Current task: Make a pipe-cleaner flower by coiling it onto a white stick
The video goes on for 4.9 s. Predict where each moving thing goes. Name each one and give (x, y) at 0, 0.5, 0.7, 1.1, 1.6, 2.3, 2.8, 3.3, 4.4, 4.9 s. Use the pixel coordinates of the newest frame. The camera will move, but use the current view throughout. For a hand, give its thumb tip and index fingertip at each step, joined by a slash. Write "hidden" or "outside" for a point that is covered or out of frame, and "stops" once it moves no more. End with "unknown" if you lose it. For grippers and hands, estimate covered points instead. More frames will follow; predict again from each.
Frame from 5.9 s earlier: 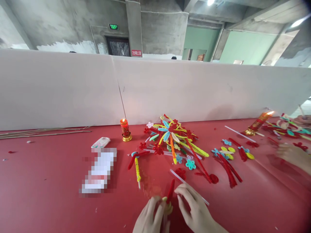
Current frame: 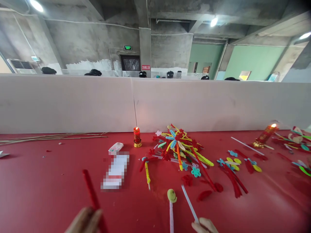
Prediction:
translucent white glue stick: (234, 175) (256, 182) (263, 185) (254, 181) (197, 177) (196, 189) (195, 195) (194, 199) (192, 188) (200, 191)
white stick with yellow pipe-cleaner coil: (172, 208) (172, 208) (172, 208) (171, 208) (169, 201) stops
long red pipe cleaner: (163, 186) (230, 175) (250, 172) (247, 176) (250, 182) stops

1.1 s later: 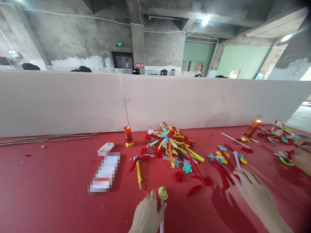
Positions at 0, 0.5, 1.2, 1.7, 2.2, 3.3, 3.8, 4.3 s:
translucent white glue stick: (240, 173) (185, 174) (184, 186) (183, 192) (183, 196) (181, 185) (188, 187) (181, 182)
white stick with yellow pipe-cleaner coil: (162, 206) (160, 199) stops
long red pipe cleaner: (234, 170) (236, 175) stops
left hand: (160, 203)/(158, 200) (163, 194)/(160, 194) (165, 188)/(162, 197) unknown
right hand: (234, 177)/(232, 174) (183, 175)/(178, 180) (182, 190)/(178, 189) (181, 196)/(177, 191) (185, 199)/(179, 199) (182, 191)/(178, 190) (182, 184)/(185, 191) (176, 180)/(178, 184)

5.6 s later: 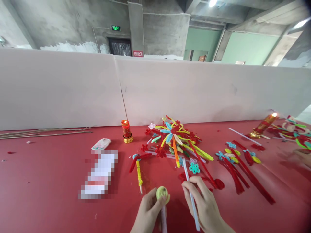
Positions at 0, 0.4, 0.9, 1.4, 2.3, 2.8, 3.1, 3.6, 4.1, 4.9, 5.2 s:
translucent white glue stick: (191, 193) (175, 208) stops
white stick with yellow pipe-cleaner coil: (163, 206) (150, 199) (163, 207) (168, 213) (170, 214) (169, 214) (169, 214) (166, 214) (167, 215) stops
short red pipe-cleaner petal: (208, 190) (208, 190) (198, 190) (180, 194) (178, 196) (177, 196) (177, 196) (180, 197) stops
left hand: (168, 192)/(164, 202) (153, 183)/(150, 194) (168, 194)/(167, 205) (175, 202)/(172, 211) (177, 204)/(174, 215) (178, 203)/(174, 216) (177, 203)/(173, 214) (172, 200)/(169, 212) (172, 201)/(173, 214) stops
right hand: (189, 189)/(182, 186) (183, 197)/(171, 193) (198, 192)/(195, 193) (181, 190)/(178, 194) (179, 192)/(177, 196) (178, 192)/(178, 198) (178, 191)/(177, 197) (177, 194)/(176, 199) (176, 197)/(171, 196) (175, 197)/(172, 190) (175, 197)/(171, 189)

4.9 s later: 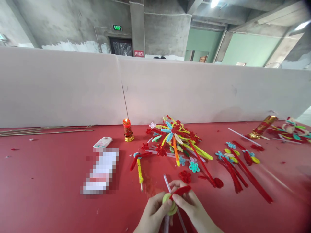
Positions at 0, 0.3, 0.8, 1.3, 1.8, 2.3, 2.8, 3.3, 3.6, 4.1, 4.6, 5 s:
translucent white glue stick: (175, 205) (175, 205) (175, 205) (175, 205) (175, 205) (175, 205) (175, 205) (174, 203) (174, 199) (197, 183) (201, 203) (192, 212)
white stick with yellow pipe-cleaner coil: (168, 212) (168, 212) (170, 211) (171, 214) (171, 214) (170, 211) (164, 206) (153, 206) (153, 206) (159, 203) (161, 205) (162, 207)
short red pipe-cleaner petal: (181, 191) (181, 190) (181, 191) (181, 191) (181, 191) (179, 190) (173, 180) (152, 177) (152, 179) (171, 184) (173, 187) (175, 188)
left hand: (173, 198)/(173, 211) (174, 199)/(172, 209) (175, 201)/(169, 201) (175, 204)/(171, 204) (174, 206)/(171, 205) (174, 200)/(171, 200) (163, 188)/(164, 195) (158, 185)/(163, 188) (158, 187)/(166, 184) (163, 186)/(161, 189) (165, 190)/(163, 196) (168, 192)/(166, 198)
right hand: (175, 194)/(172, 187) (175, 193)/(171, 187) (174, 194)/(171, 186) (174, 194)/(171, 186) (174, 195)/(170, 185) (177, 191)/(172, 183) (179, 186)/(179, 189) (177, 203)/(177, 205) (180, 202)/(178, 205) (195, 180)/(197, 190) (189, 203)/(187, 200) (184, 208)/(179, 202)

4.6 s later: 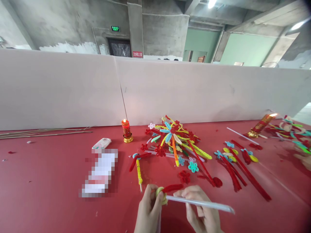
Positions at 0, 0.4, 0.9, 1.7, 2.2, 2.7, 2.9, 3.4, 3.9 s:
translucent white glue stick: (199, 203) (191, 212) (192, 204) (183, 191) (184, 189) (188, 186) (184, 187) (190, 183) (187, 171)
white stick with yellow pipe-cleaner coil: (160, 206) (161, 207) (167, 206) (169, 206) (170, 204) (171, 202) stops
left hand: (164, 191)/(162, 196) (167, 193)/(165, 198) (171, 199)/(166, 191) (169, 210)/(177, 200) (168, 211)/(175, 200) (166, 209)/(172, 200) (167, 209)/(171, 199) (169, 207)/(173, 198) (170, 205)/(176, 198)
right hand: (188, 204)/(185, 201) (183, 208)/(178, 202) (184, 203)/(178, 199) (179, 195)/(174, 191) (180, 193)/(176, 188) (182, 192)/(178, 186) (180, 192)/(175, 189) (184, 189)/(181, 184) (188, 183)/(191, 190)

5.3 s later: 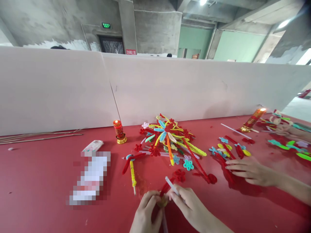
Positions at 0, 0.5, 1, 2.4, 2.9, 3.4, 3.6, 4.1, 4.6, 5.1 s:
translucent white glue stick: (174, 188) (182, 182) (178, 193) (177, 196) (178, 195) (173, 201) (175, 197) (193, 168) (176, 196) (177, 195)
white stick with yellow pipe-cleaner coil: (164, 211) (163, 207) (163, 207) (164, 211) (164, 211) (164, 212) (165, 211) (162, 205) (163, 210) (163, 211)
short red pipe-cleaner petal: (167, 186) (168, 181) (165, 181) (170, 186) (171, 185) (171, 186) (169, 186) (167, 180) (166, 183) (166, 185)
left hand: (158, 206)/(164, 205) (162, 195)/(164, 199) (162, 195)/(162, 197) (165, 200)/(163, 204) (165, 200)/(163, 204) (165, 201)/(163, 206) (164, 199)/(164, 202) (162, 195)/(161, 194) (163, 196)/(163, 200) (163, 198)/(162, 202)
right hand: (171, 192)/(169, 202) (179, 187)/(173, 195) (165, 202)/(165, 202) (167, 199)/(167, 206) (168, 199)/(171, 209) (168, 201)/(165, 205) (171, 200)/(167, 203) (191, 177)/(186, 175) (166, 204)/(167, 203) (167, 202)/(168, 206)

